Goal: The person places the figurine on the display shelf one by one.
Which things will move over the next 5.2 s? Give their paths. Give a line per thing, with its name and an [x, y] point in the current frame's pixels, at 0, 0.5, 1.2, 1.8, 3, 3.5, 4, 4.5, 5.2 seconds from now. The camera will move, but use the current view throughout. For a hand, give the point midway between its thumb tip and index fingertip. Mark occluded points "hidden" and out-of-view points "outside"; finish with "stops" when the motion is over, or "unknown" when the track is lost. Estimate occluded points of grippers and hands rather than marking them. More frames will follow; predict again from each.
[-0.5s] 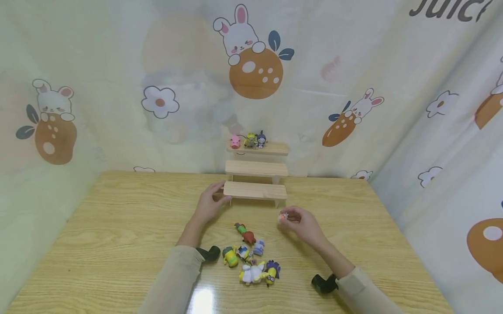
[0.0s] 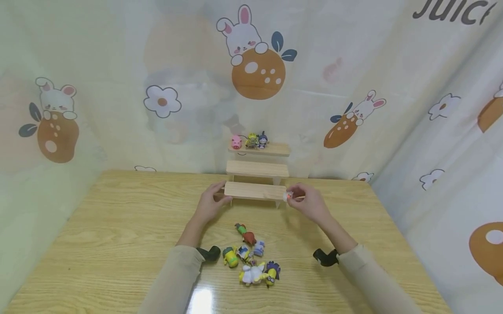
small white chicken figurine: [288, 197] [286, 167] [281, 146] [276, 145] [274, 145] [275, 145] [279, 145] stops
right hand: [294, 194] [292, 165] [287, 142] [283, 141] [282, 142] [283, 142] [287, 143] [298, 144] [288, 144]

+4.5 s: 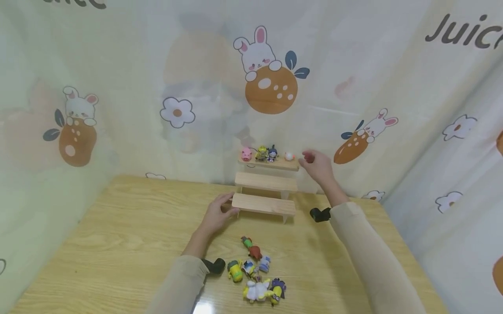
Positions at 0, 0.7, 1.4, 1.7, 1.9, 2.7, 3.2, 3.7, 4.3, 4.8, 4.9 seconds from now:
right hand: [308, 157] [297, 156] [288, 155] [290, 155] [292, 156] [293, 153] [295, 156] [283, 229] [281, 289] [284, 286] [286, 286]

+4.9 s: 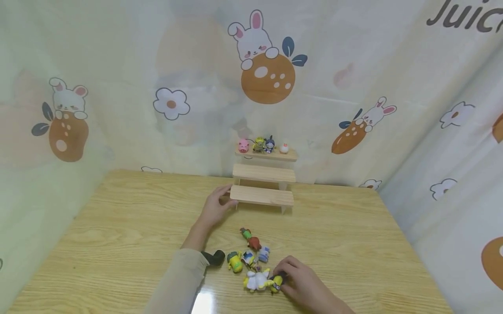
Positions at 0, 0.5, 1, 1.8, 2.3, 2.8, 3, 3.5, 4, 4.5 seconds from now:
yellow minion figurine with dark blue cape: [277, 282] [279, 270] [281, 250] [282, 243] [282, 240] [279, 241] [278, 240] [277, 239] stops
right hand: [285, 277] [287, 264] [286, 247] [284, 240] [289, 232] [289, 236] [289, 237] [285, 237] stops

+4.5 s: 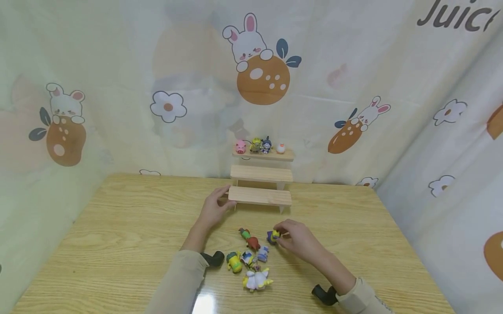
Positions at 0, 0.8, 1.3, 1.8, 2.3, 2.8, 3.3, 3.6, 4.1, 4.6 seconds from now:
yellow minion figurine with dark blue cape: [273, 236] [273, 236] [271, 236] [271, 219] [263, 193] [253, 175] [244, 168] stops
right hand: [282, 233] [282, 234] [280, 232] [279, 215] [271, 191] [263, 171] [255, 164] stops

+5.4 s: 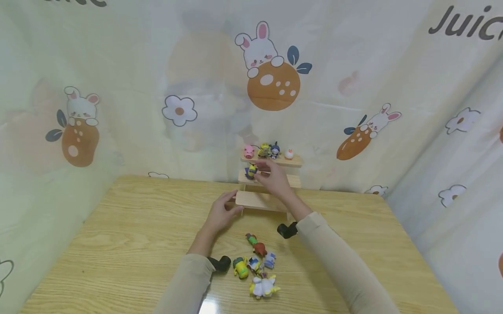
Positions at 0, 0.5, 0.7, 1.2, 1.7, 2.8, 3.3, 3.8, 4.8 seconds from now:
red-haired figurine in green outfit: [256, 244] [256, 244] [256, 244] [256, 244] [256, 244] [261, 239] [266, 233] [269, 231] [269, 229]
right hand: [263, 169] [274, 190] [271, 211] [265, 244] [263, 246] [269, 234] [272, 231] [276, 228] [277, 226]

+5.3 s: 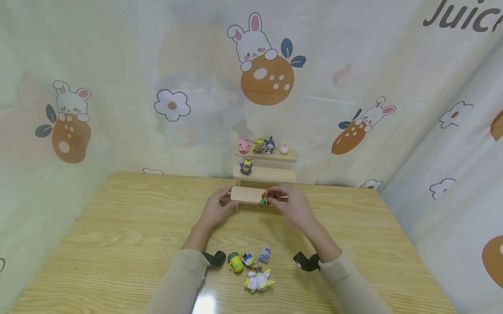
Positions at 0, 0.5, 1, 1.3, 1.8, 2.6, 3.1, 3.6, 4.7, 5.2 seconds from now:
red-haired figurine in green outfit: [267, 197] [266, 167] [264, 163] stops
right hand: [275, 194] [274, 164] [271, 160] [270, 160] [269, 159] [269, 157] [269, 156] [269, 156] [276, 218] [270, 248]

